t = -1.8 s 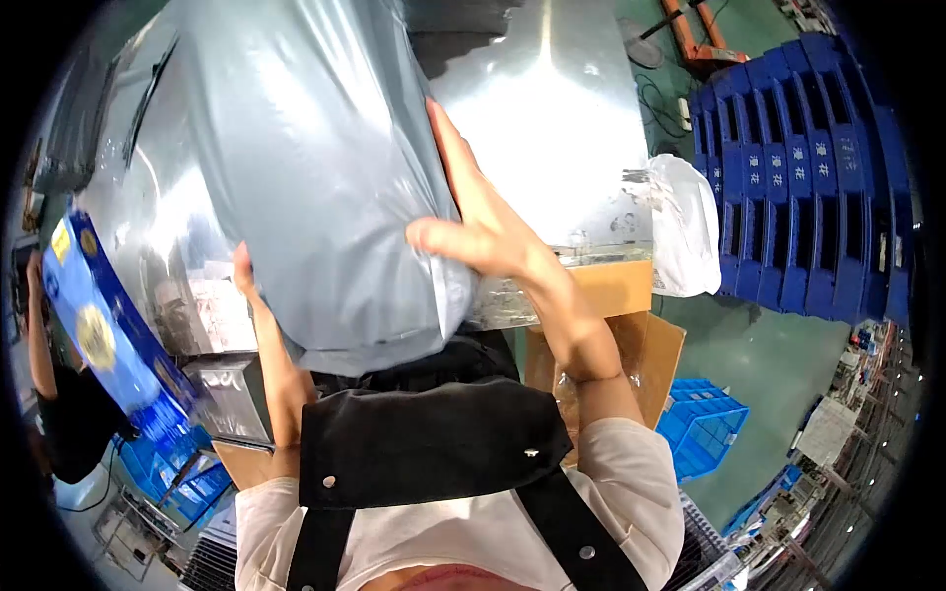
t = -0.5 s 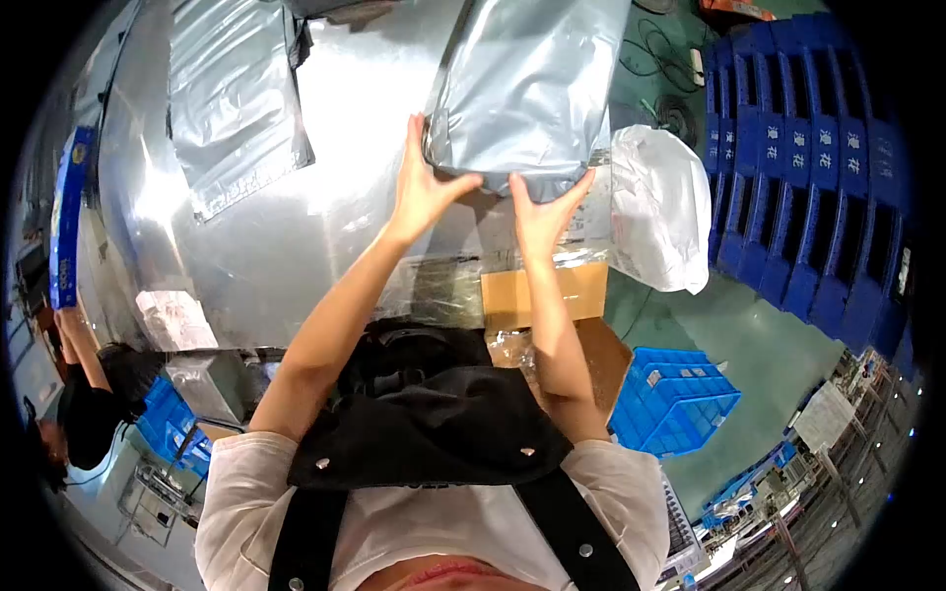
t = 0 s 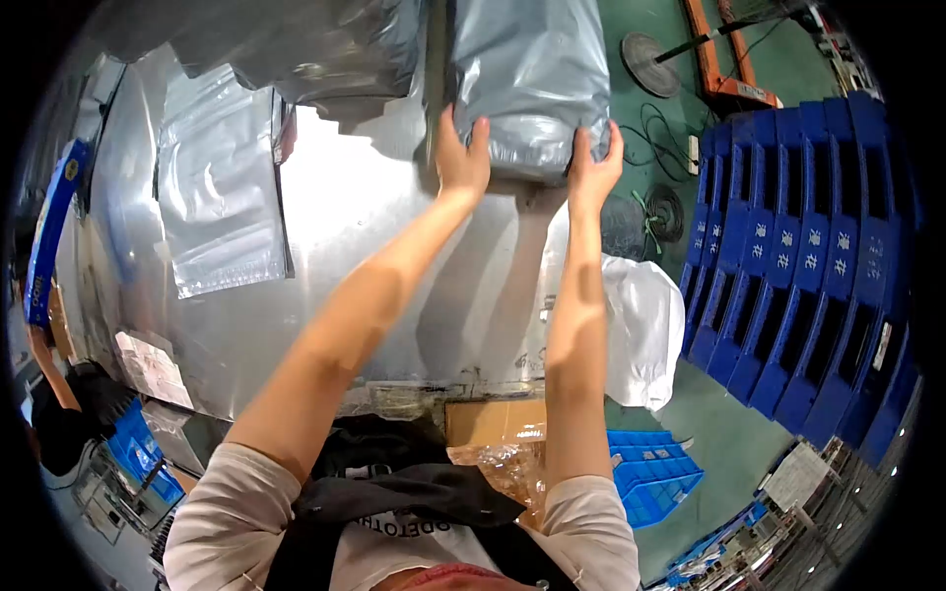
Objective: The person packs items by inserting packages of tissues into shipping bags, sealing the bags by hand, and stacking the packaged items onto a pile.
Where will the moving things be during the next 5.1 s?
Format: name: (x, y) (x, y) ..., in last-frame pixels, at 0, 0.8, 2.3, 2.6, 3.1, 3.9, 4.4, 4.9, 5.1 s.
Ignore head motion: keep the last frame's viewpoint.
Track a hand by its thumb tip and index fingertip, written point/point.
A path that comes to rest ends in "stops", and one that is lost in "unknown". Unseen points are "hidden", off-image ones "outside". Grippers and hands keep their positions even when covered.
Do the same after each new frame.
filled gray shipping bag: (529, 77) (219, 254) stops
blue Manhua tissue pack: hidden hidden (255, 580) (205, 557) (126, 431) (133, 345) (146, 384) (126, 471) (134, 444)
left hand: (484, 121)/(452, 106) (200, 452)/(203, 448) (258, 559)/(259, 556) (190, 510)/(194, 513) (113, 437)/(104, 429) (153, 413)/(155, 406) (173, 433)/(184, 432) (126, 479)/(139, 482) (119, 425)/(129, 411)
right hand: (580, 132)/(609, 124) (357, 411)/(374, 387) (242, 415)/(236, 398) (252, 417)/(246, 403) (280, 425)/(279, 411) (259, 427)/(266, 411) (207, 418)/(213, 414) (153, 483)/(159, 484) (162, 488)/(168, 489)

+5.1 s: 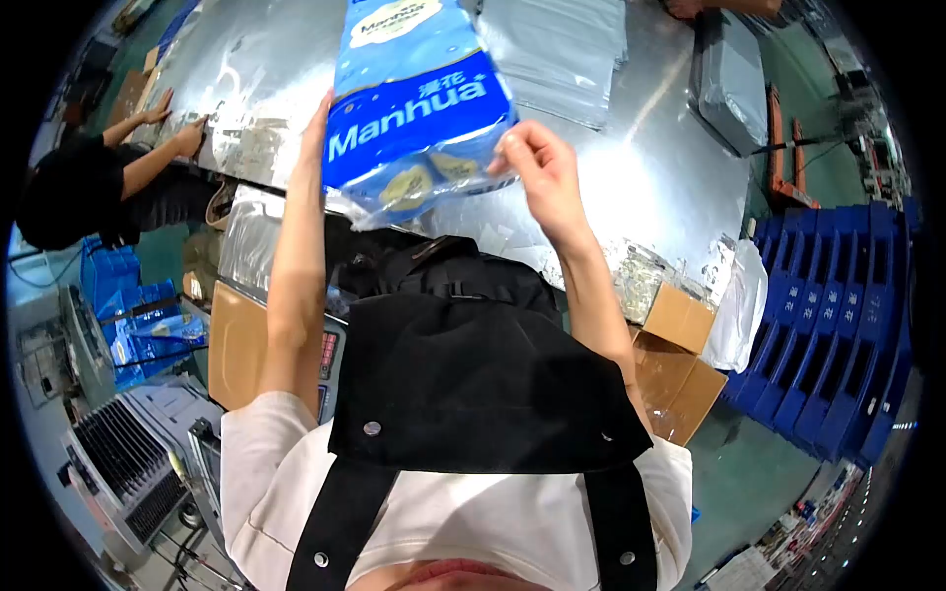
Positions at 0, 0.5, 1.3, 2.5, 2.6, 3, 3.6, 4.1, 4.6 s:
blue Manhua tissue pack: (414, 96) (476, 126) (537, 188) (533, 208) (529, 209) (532, 218) hidden hidden hidden
gray plastic shipping bag: (553, 56) (553, 56) (572, 38) (571, 40) (569, 36) (577, 55) (563, 120) (562, 116) (558, 132)
left hand: (328, 96)/(355, 99) (422, 121)/(445, 126) (503, 92)/(509, 83) (499, 87)/(501, 83) (505, 91)/(505, 88) (505, 145)/(511, 146) (505, 237)/(501, 233) (461, 210)/(452, 230) (449, 216)/(442, 235)
right hand: (506, 140)/(498, 154) (503, 292)/(502, 282) (555, 61)/(569, 66) (621, 121)/(614, 125) (615, 123)/(610, 130) (600, 175)/(586, 171) (531, 254)/(535, 239) (590, 247)/(595, 264) (526, 193)/(532, 190)

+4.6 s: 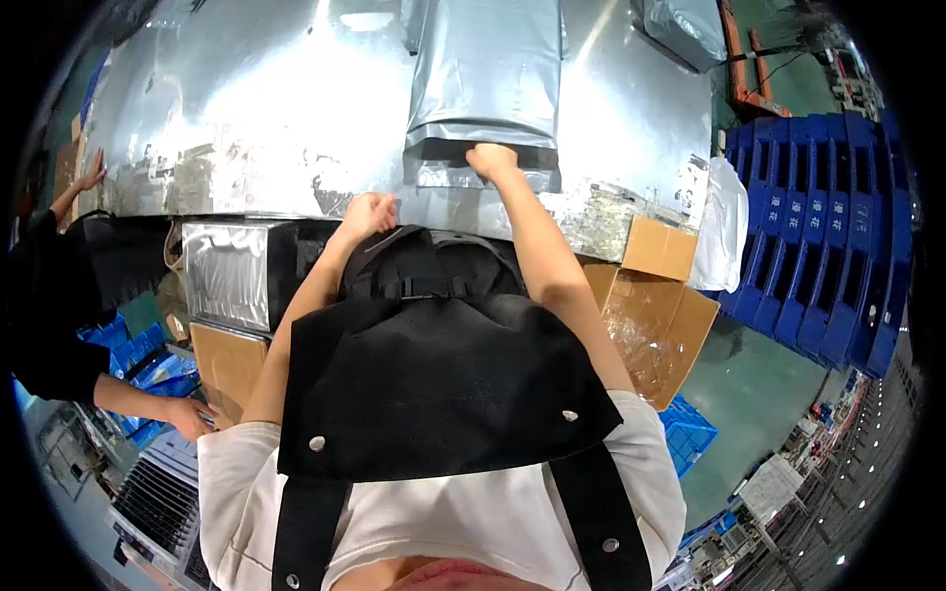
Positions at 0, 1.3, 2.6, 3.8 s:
gray plastic shipping bag: (486, 81) (495, 66) (490, 59) (714, 13)
left hand: (392, 194)/(390, 214) (385, 120)/(385, 98) (417, 44)/(420, 45) outside
right hand: (468, 151)/(475, 146) (596, 197)/(595, 198) (558, 65)/(552, 65) (768, 55)/(755, 47)

